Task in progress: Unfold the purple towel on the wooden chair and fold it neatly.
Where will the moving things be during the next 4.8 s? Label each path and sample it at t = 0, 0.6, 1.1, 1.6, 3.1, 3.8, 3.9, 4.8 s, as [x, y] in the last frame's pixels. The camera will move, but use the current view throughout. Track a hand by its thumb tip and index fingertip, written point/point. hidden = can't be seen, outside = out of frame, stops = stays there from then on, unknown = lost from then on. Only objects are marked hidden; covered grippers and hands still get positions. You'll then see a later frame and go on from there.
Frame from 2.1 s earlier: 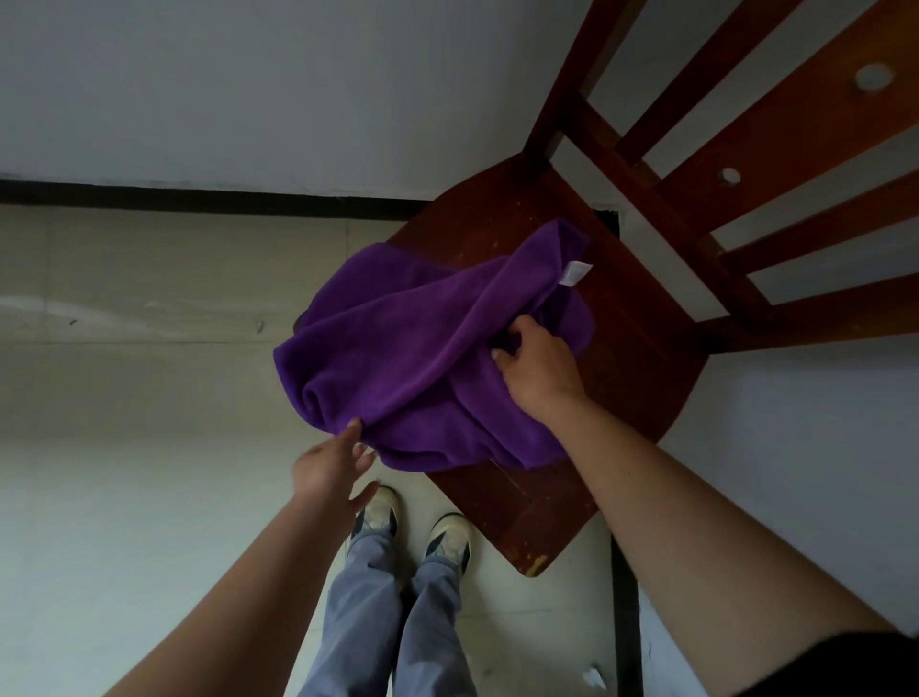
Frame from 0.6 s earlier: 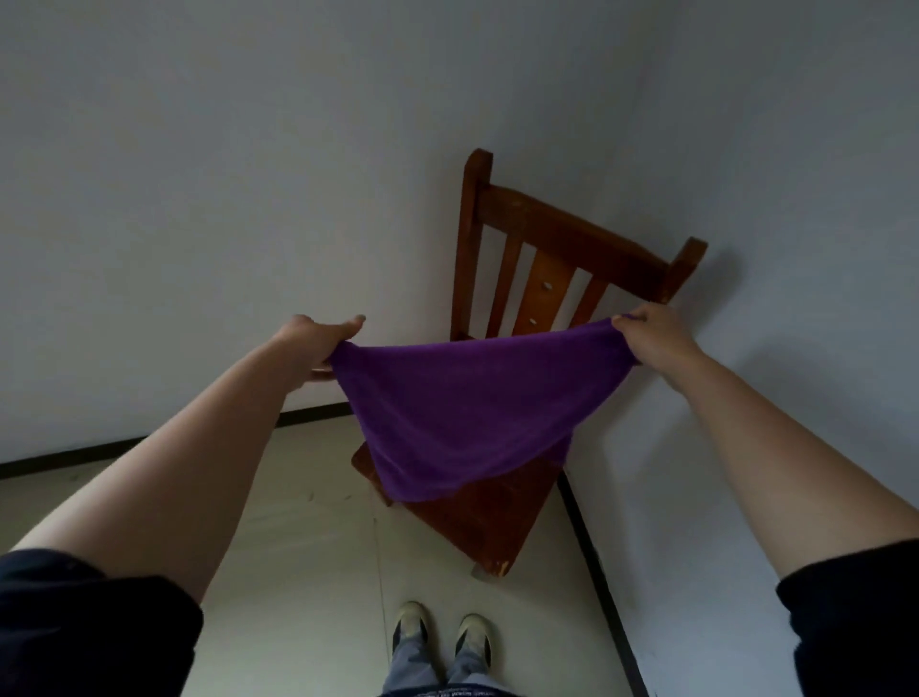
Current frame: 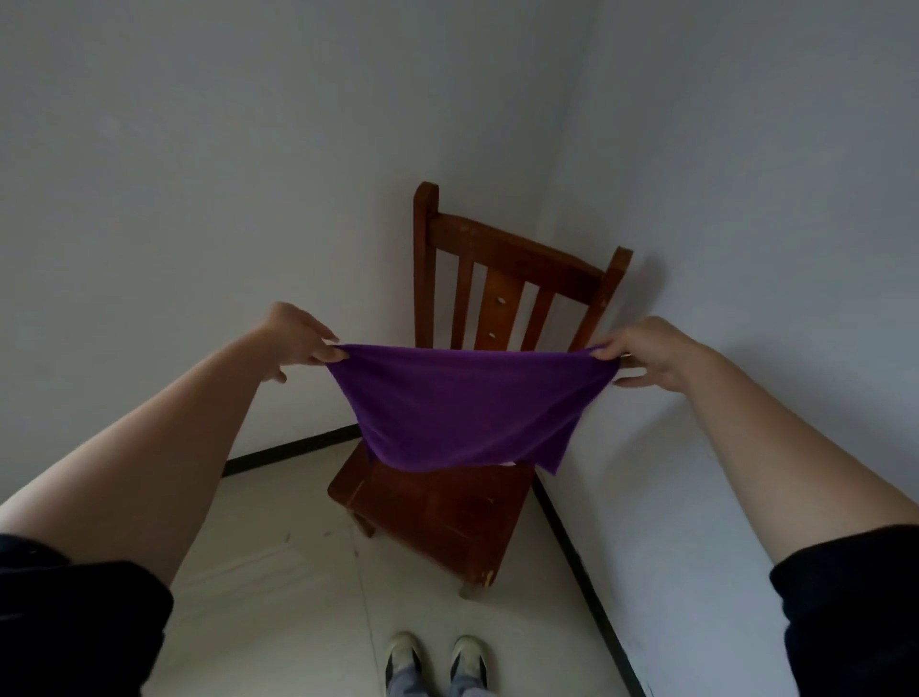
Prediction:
purple towel: [470, 405] [459, 401] [457, 373] [450, 385] [447, 416] [437, 500] [435, 503] [438, 496]
left hand: [351, 361]/[340, 349] [342, 339]/[338, 335] [343, 293]/[344, 286] [342, 276]/[345, 265] [349, 407]/[351, 398] [355, 554]/[360, 551] [364, 549]/[368, 546] [394, 428]/[387, 424]
right hand: [595, 362]/[588, 352] [600, 355]/[594, 349] [601, 349]/[591, 335] [579, 388]/[576, 389] [544, 444]/[550, 445] [513, 564]/[510, 565] [500, 542]/[493, 540] [506, 452]/[513, 444]

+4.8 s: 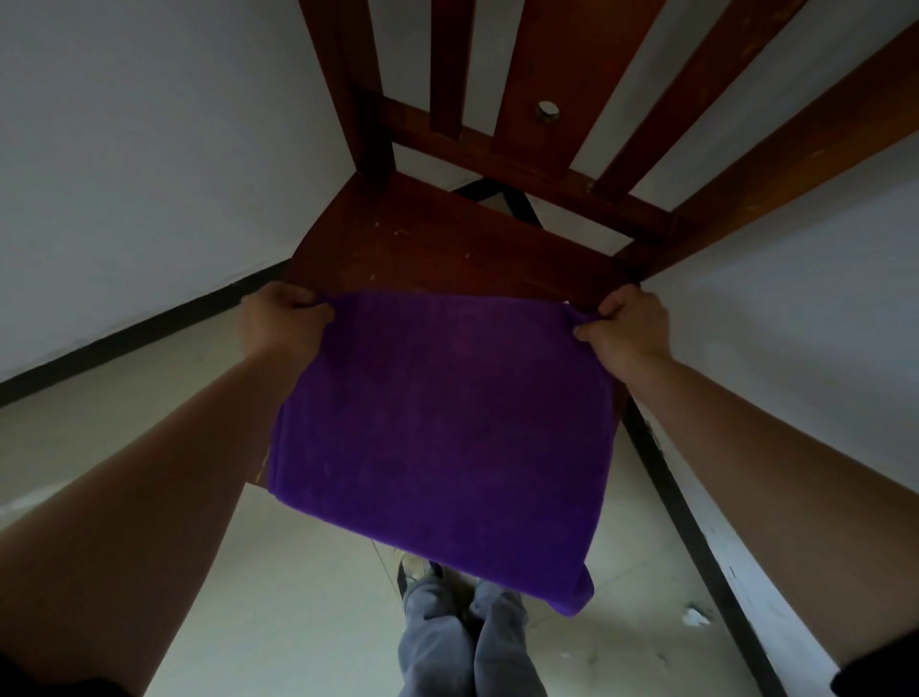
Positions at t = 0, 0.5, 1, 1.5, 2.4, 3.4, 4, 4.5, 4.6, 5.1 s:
purple towel: [445, 431] [446, 448] [441, 446] [448, 430] [459, 407] [461, 408] [456, 406] stops
left hand: [326, 304]/[310, 293] [281, 365]/[292, 340] [290, 331]/[290, 327] [280, 299]/[279, 279] [302, 353]/[294, 358] [290, 424]/[274, 423] [275, 455]/[269, 453] [324, 286]/[309, 268] [338, 260]/[308, 248] [353, 251]/[330, 235]
right hand: [577, 329]/[594, 311] [629, 350]/[629, 347] [571, 330]/[577, 318] [602, 316]/[608, 297] [645, 378]/[648, 370] [610, 458]/[621, 463] [597, 479]/[601, 471] [626, 300]/[631, 297] [620, 288]/[636, 279] [597, 292]/[605, 276]

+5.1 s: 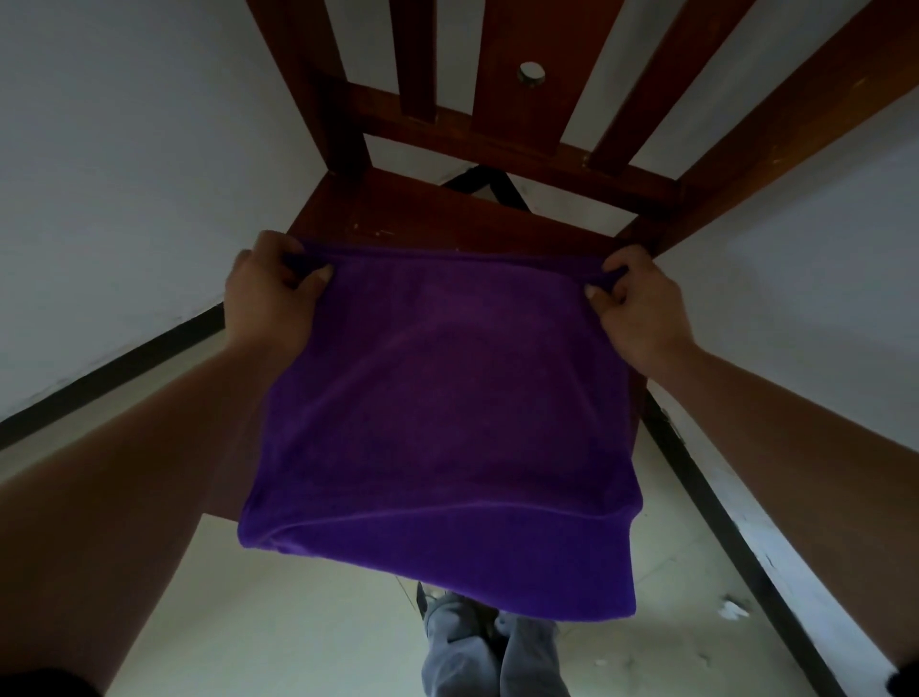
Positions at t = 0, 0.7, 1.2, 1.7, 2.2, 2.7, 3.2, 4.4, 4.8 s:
purple towel: [448, 420] [448, 416] [448, 412] [448, 405] [447, 436] [448, 437] [450, 440] [449, 348] [454, 348]
left hand: [323, 261]/[298, 246] [297, 241]/[279, 234] [234, 447]/[222, 438] [295, 548]/[294, 535] [236, 622]/[245, 607] [261, 615]/[269, 615] [264, 644]/[252, 638] [267, 290]/[271, 278] [268, 364]/[244, 362]
right hand: [590, 280]/[597, 262] [595, 262]/[607, 246] [648, 409]/[651, 401] [606, 573]/[623, 568] [645, 612]/[640, 614] [639, 626]/[625, 622] [646, 641]/[648, 620] [626, 278]/[617, 277] [629, 356]/[633, 354]

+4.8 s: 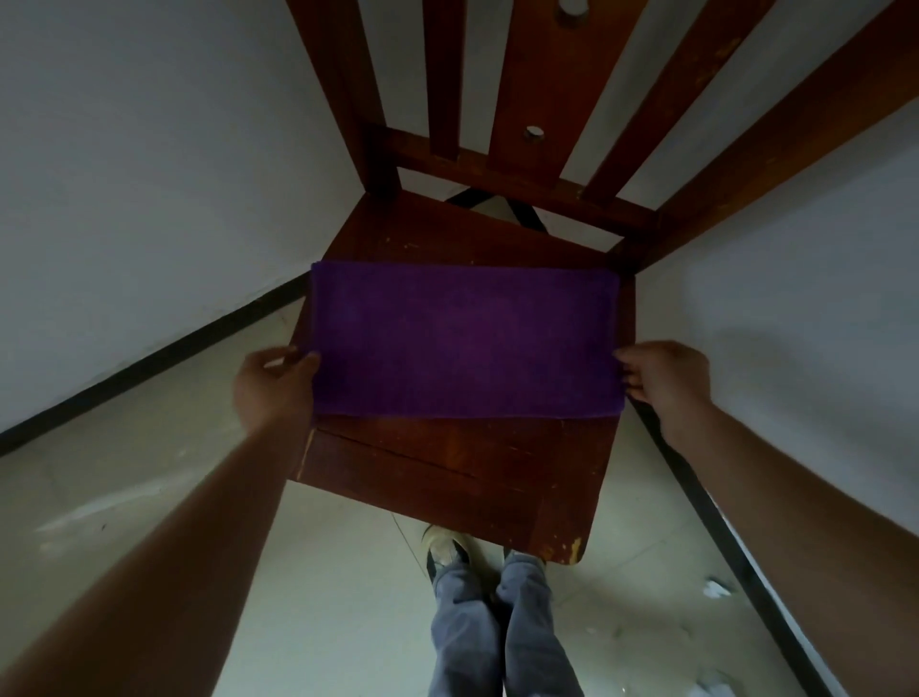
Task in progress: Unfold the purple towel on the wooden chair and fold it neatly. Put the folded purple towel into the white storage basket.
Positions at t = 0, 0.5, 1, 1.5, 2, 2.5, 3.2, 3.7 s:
purple towel: [467, 342] [466, 344] [475, 411] [431, 425] [395, 403] [392, 417] [400, 445] [356, 627]
left hand: [314, 351]/[293, 349] [333, 388]/[318, 408] [346, 486]/[321, 481] [329, 503]/[312, 481] [288, 471]/[332, 474] [310, 461]/[315, 464] [342, 478]/[338, 467] outside/[267, 682]
right hand: [615, 352]/[620, 350] [594, 403]/[600, 407] [612, 456]/[623, 448] [499, 433]/[515, 438] [334, 466]/[348, 469] [385, 436]/[382, 430] [439, 440]/[439, 426] [405, 599]/[398, 599]

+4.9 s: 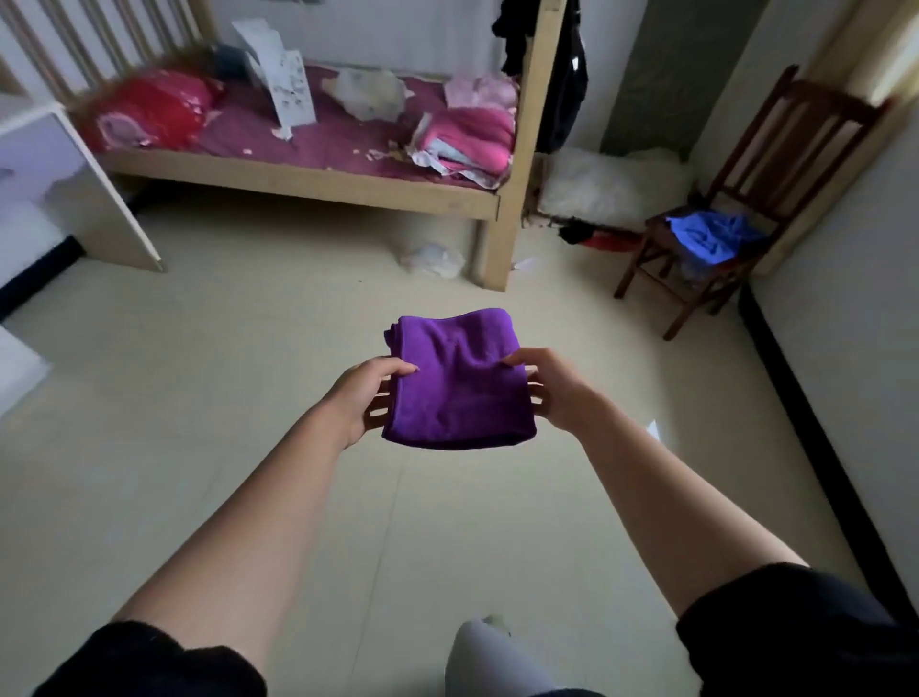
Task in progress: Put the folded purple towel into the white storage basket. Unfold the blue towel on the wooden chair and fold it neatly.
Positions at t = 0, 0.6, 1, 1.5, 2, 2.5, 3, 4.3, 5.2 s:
purple towel: [458, 379] [168, 186] outside outside outside outside outside outside hidden
left hand: [416, 371]/[415, 372] [130, 208]/[129, 207] outside outside outside outside outside outside [213, 137]/[233, 142]
right hand: [504, 369]/[504, 366] [223, 185]/[228, 190] [52, 162]/[56, 168] outside outside outside outside outside [220, 159]/[248, 169]

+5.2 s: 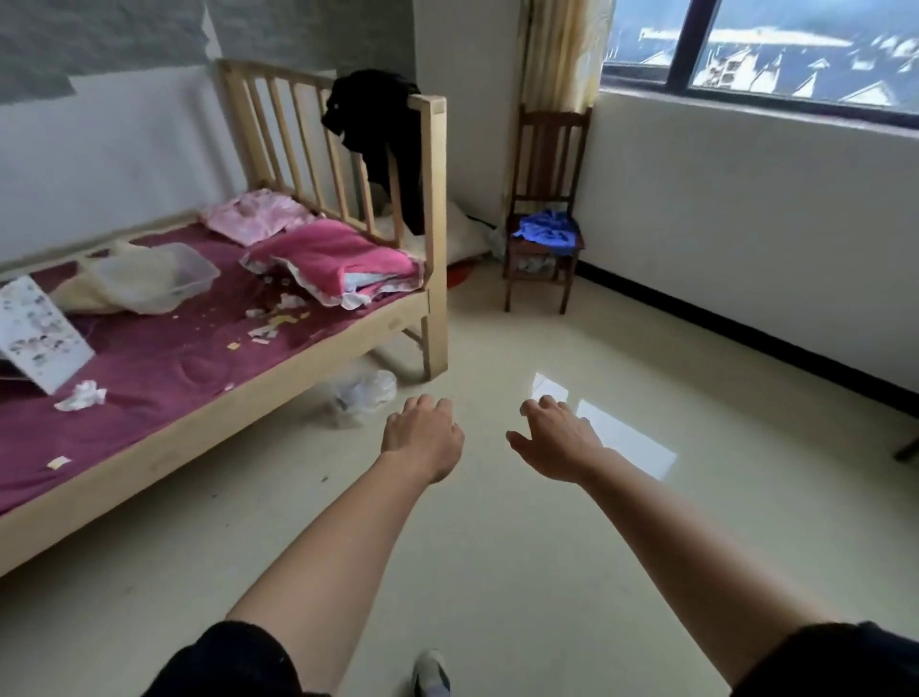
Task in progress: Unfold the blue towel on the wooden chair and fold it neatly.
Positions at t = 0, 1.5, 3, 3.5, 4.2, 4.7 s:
blue towel: [547, 228] [547, 228] [543, 230] [548, 218] [560, 150] [562, 134]
left hand: [452, 417]/[443, 406] [566, 157]/[562, 159] [521, 222]/[515, 223] [526, 212]/[525, 209] [534, 137]/[531, 136] [531, 125]/[534, 124]
right hand: [509, 429]/[526, 412] [586, 164]/[593, 167] [560, 224]/[565, 226] [563, 212]/[562, 218] [593, 152]/[594, 153] [602, 130]/[601, 125]

